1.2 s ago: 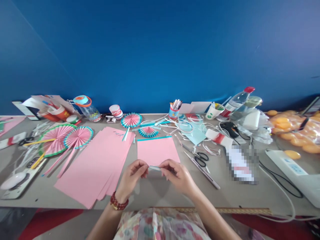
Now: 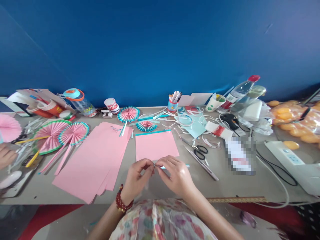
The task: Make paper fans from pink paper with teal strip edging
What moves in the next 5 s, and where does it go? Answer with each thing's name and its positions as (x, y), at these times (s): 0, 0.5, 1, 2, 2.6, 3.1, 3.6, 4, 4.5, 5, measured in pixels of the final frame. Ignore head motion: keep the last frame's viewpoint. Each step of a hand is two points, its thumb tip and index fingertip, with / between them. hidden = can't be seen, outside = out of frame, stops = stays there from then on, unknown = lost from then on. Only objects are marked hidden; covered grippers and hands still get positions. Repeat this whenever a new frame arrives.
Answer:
teal paper edging strip: (163, 167) (162, 168) (160, 168) (161, 162) (161, 162) (144, 161) (127, 176) (146, 167) (153, 183) (156, 173)
white tape backing strip: hidden hidden hidden hidden hidden (195, 140) (214, 130) hidden hidden hidden
left hand: (152, 165)/(153, 172) (153, 168)/(154, 174) (153, 170)/(155, 175) (151, 169)/(153, 173) (152, 169)/(154, 174) (112, 172)/(114, 178) (122, 174)/(125, 181) (137, 166)/(138, 173) (139, 167)/(141, 161) (140, 159)/(143, 162)
right hand: (160, 166)/(155, 168) (161, 168)/(157, 170) (160, 168)/(157, 171) (159, 169)/(155, 170) (161, 168)/(158, 171) (215, 135)/(213, 136) (212, 131)/(213, 133) (147, 172)/(144, 163) (152, 164)/(150, 165) (153, 167)/(152, 154)

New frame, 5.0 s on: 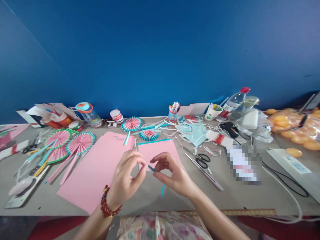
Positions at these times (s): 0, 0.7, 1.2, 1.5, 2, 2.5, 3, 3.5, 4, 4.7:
teal paper edging strip: (159, 179) (146, 156) (146, 159) (153, 159) (161, 163) stops
left hand: (144, 165)/(146, 167) (123, 153)/(120, 153) (119, 154)/(118, 154) (126, 158)/(124, 158) (139, 166)/(138, 169) (139, 168)/(138, 171) stops
right hand: (156, 173)/(154, 160) (168, 171)/(171, 167) (173, 166)/(174, 168) (180, 163)/(182, 165) (183, 159)/(185, 157) (182, 162)/(180, 159) stops

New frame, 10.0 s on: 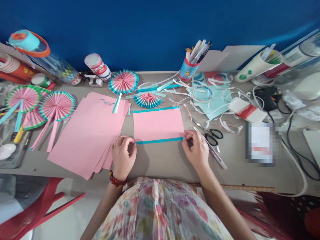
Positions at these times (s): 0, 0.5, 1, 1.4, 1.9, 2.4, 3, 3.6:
teal paper edging strip: (160, 141) (159, 141) (159, 141) (158, 144) (160, 153) stops
left hand: (133, 145)/(135, 144) (133, 145)/(134, 143) (133, 145)/(134, 144) (131, 146)/(132, 143) (142, 160)/(144, 143) (135, 161)/(135, 144) (139, 160)/(137, 143) (139, 159)/(139, 147)
right hand: (186, 139)/(184, 133) (186, 139)/(182, 135) (186, 139)/(186, 132) (188, 140)/(186, 132) (177, 149)/(174, 138) (180, 152)/(179, 138) (182, 153)/(185, 139) (184, 155)/(189, 142)

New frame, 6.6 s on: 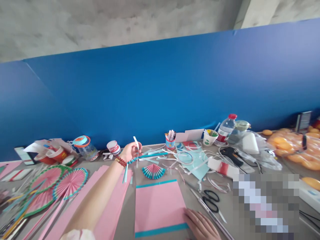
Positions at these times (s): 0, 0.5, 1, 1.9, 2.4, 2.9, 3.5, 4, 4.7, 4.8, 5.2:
pale blue paper strips: (153, 152) (154, 150) (142, 134) (152, 214) outside outside (166, 222) (163, 219) (164, 229) (164, 227) (160, 227)
left hand: (140, 145)/(141, 148) (150, 150)/(149, 147) (146, 136)/(145, 135) (165, 222)/(165, 204) (164, 220)/(171, 230) outside (155, 222)/(154, 229) (146, 213)/(145, 213) (155, 212)/(154, 216) (154, 211)/(154, 215) (149, 236)/(151, 229)

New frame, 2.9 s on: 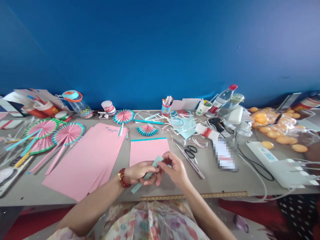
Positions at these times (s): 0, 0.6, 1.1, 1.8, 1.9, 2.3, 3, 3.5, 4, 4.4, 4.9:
pale blue paper strips: (148, 175) (156, 158) (154, 157) (155, 161) (155, 160) (152, 159) (155, 169) (155, 164) (152, 162) stops
left hand: (160, 169)/(161, 177) (148, 158)/(146, 163) (141, 152)/(140, 153) (148, 151)/(147, 155) (148, 151)/(147, 154) (143, 163)/(145, 160) (145, 157)/(147, 147) (150, 154)/(149, 160) stops
right hand: (159, 162)/(163, 162) (169, 156)/(174, 161) (172, 159)/(175, 164) (154, 160)/(157, 164) (154, 160)/(156, 164) (165, 161)/(160, 158) (152, 165)/(154, 168) (154, 160)/(157, 165) (151, 163)/(156, 166) stops

